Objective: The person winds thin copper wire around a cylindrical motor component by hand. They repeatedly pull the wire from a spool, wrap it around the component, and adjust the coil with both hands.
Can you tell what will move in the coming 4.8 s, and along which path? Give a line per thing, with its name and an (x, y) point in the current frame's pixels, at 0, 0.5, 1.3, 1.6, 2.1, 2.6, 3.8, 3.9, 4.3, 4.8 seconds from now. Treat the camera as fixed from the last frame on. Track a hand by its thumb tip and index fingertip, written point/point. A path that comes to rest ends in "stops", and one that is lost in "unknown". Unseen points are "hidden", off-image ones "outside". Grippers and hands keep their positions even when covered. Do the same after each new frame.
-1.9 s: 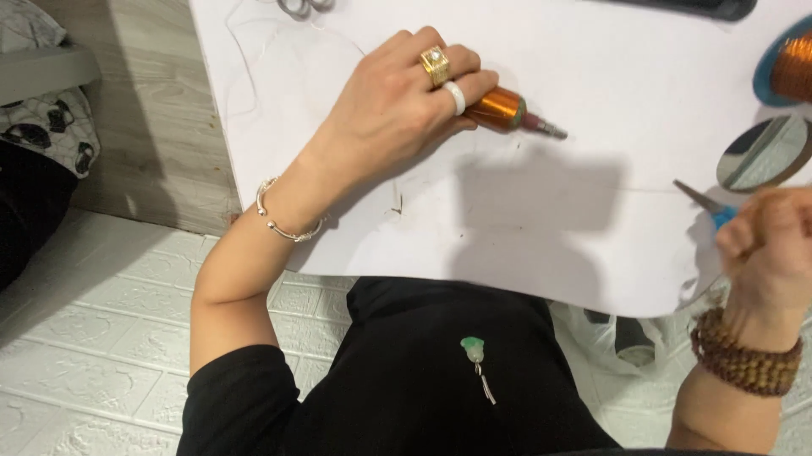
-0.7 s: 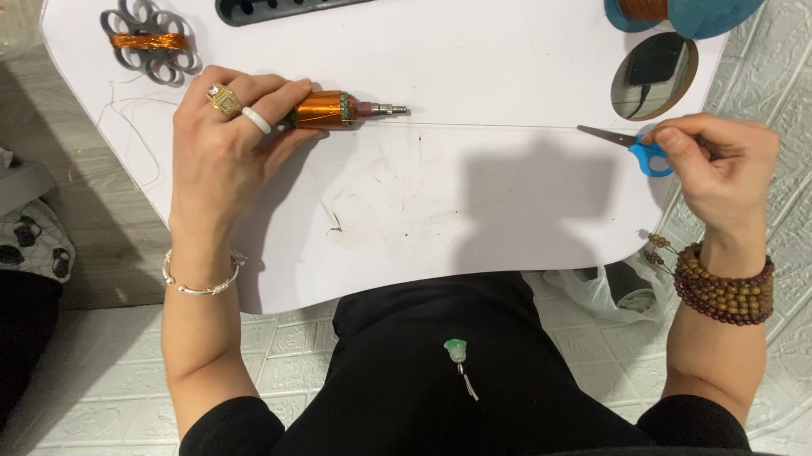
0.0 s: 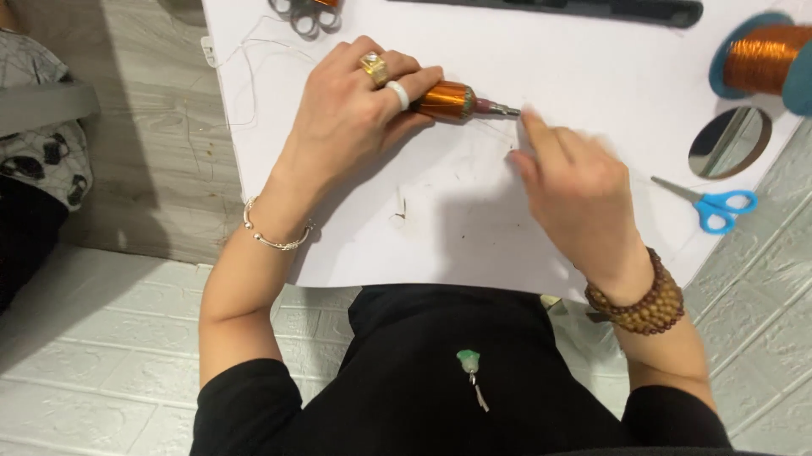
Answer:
copper-wound motor armature: (443, 100) (450, 84) (457, 93) (460, 89) (466, 107) (473, 109) (474, 117) (473, 115) (475, 115) (466, 112)
thin copper wire strand: (492, 130) hidden hidden hidden (622, 168) (629, 171) (658, 184) (672, 218) (623, 133) (623, 133)
left hand: (437, 111)/(438, 70) (415, 91)/(427, 55) (416, 86)/(434, 60) (436, 105)/(441, 58) (439, 123)/(453, 78) (448, 128)/(454, 87) (468, 132)/(462, 86) (469, 134)/(462, 86) (466, 139)/(460, 83) (454, 127)/(456, 72)
right hand: (506, 154)/(528, 121) (546, 95)/(530, 114) (556, 90)/(541, 117) (546, 109)/(532, 134) (533, 93)/(524, 120) (529, 95)/(521, 121) (562, 118)/(549, 141) (567, 122)/(552, 140) (616, 141)/(642, 101) (450, 122)/(469, 72)

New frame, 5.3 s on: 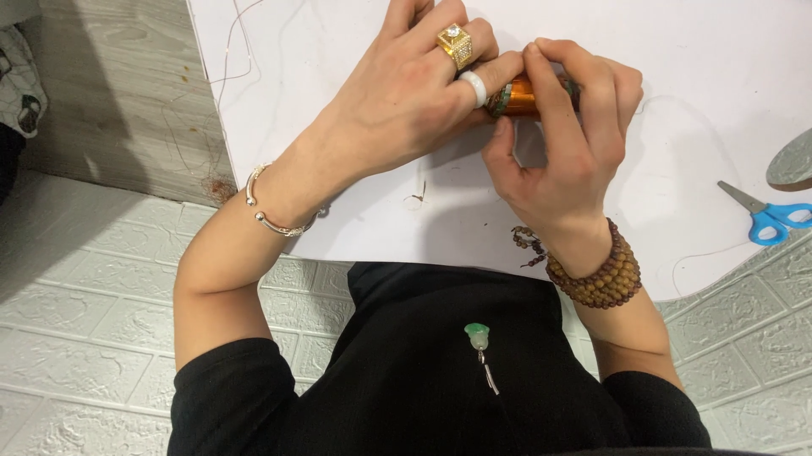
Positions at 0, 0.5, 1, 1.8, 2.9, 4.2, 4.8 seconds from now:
copper-wound motor armature: (520, 96) (524, 98) (499, 75) (508, 89) (506, 77) (462, 45) (462, 45)
thin copper wire strand: (698, 256) (698, 256) (580, 129) (612, 133) (679, 153) outside (757, 285)
left hand: (500, 68)/(510, 54) (505, 94)/(513, 54) (516, 129)/(546, 52) (546, 97)/(557, 96) (533, 91)/(556, 93) outside (634, 252)/(647, 242)
right hand: (515, 108)/(531, 51) (512, 111)/(529, 54) (596, 134)/(588, 121) (688, 149)/(667, 161) outside outside outside

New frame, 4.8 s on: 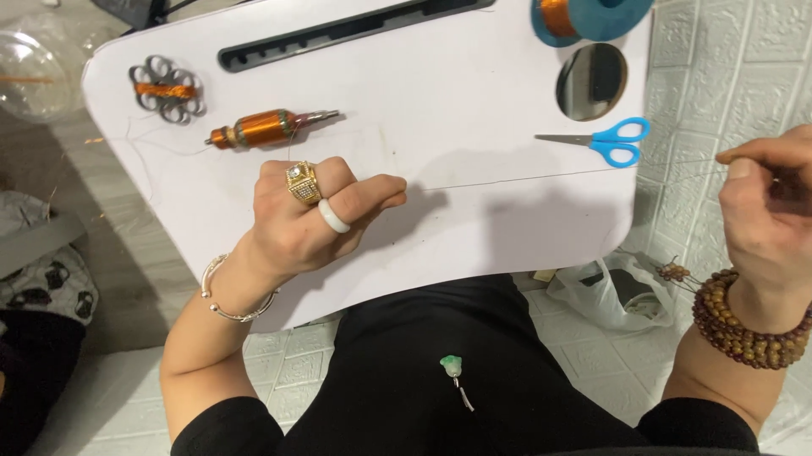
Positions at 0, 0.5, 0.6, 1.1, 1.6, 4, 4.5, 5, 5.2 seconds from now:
thin copper wire strand: (533, 177) (428, 195) (420, 198) (416, 193) (421, 177) (485, 132) (474, 130) (553, 167) (599, 188)
left hand: (396, 186)/(394, 175) (395, 199)/(390, 184) (396, 202)/(388, 182) (381, 193)/(375, 177) (370, 186)/(361, 173) (174, 84)/(184, 92) (139, 49)/(157, 63) (2, 71)/(32, 53) (359, 265)/(358, 199)
right hand: (741, 156)/(721, 157) (463, 220)/(468, 173) (441, 186)/(444, 168) (453, 177)/(456, 182) (480, 159)/(477, 166) unknown

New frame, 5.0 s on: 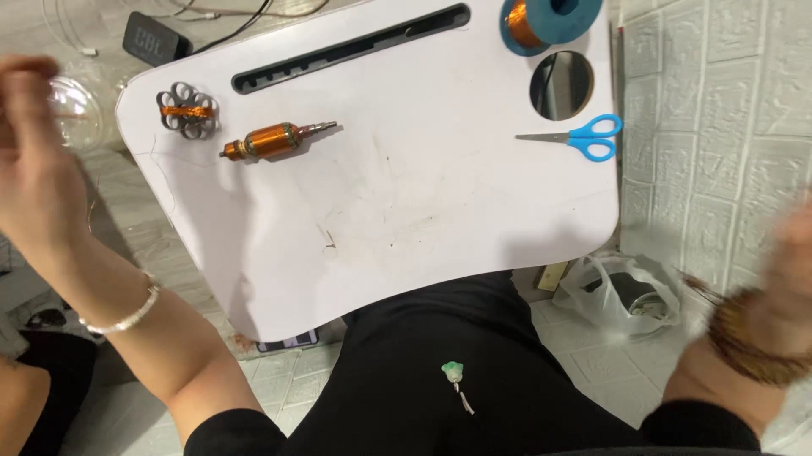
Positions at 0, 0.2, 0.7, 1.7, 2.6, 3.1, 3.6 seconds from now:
thin copper wire strand: (518, 158) (557, 171) (499, 197) (476, 165) (426, 148) (395, 158) (344, 175)
left hand: (43, 82)/(68, 70) (322, 212)/(322, 158) (463, 189)/(474, 187) (411, 170)/(419, 173) (264, 165)/(266, 170) (258, 169)/(261, 177) (209, 189)/(226, 186)

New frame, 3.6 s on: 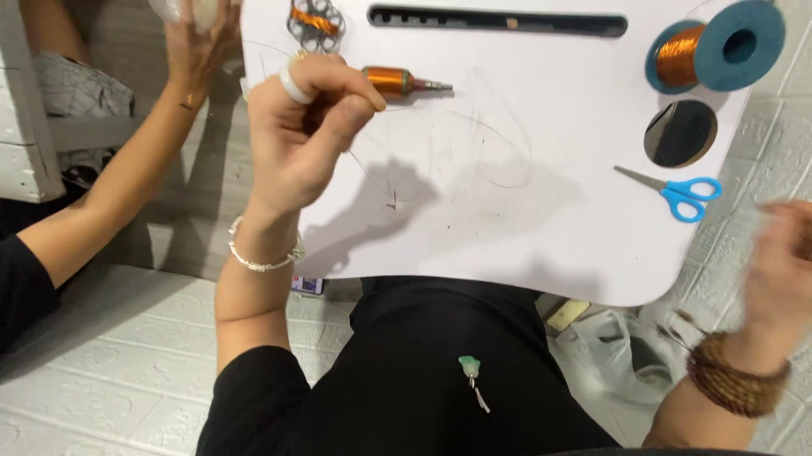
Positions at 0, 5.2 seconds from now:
thin copper wire strand: (495, 133) (445, 177)
left hand: (362, 97)/(371, 102) (519, 273)/(537, 261)

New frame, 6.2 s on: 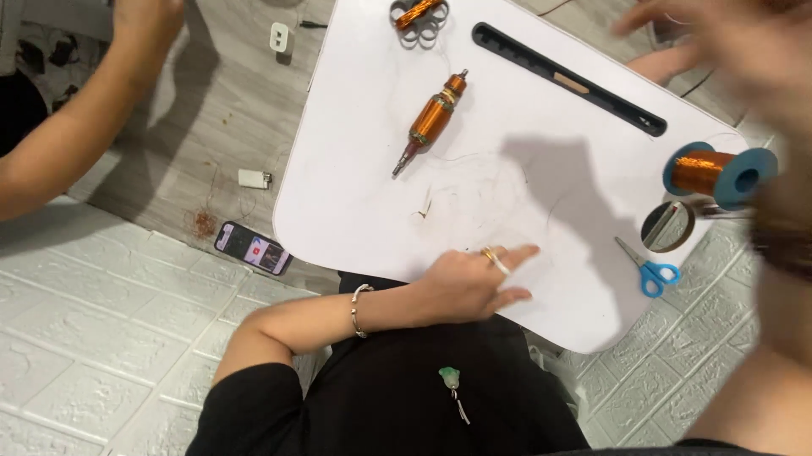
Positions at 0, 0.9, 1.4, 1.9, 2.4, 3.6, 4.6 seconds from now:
copper-wound motor armature: (431, 120) (448, 130) (457, 140) (464, 147) stops
left hand: (526, 296)/(532, 246) (425, 152)/(418, 124) (424, 153)/(431, 126) (425, 154)/(439, 134) (424, 157)/(441, 137) (438, 155)/(439, 132) (437, 156)/(438, 133)
right hand: outside/(627, 32) (481, 91)/(482, 85) (511, 123)/(512, 124) (509, 130)/(509, 126) (505, 136)/(505, 131) (502, 129)/(502, 127) (493, 139)/(502, 124)

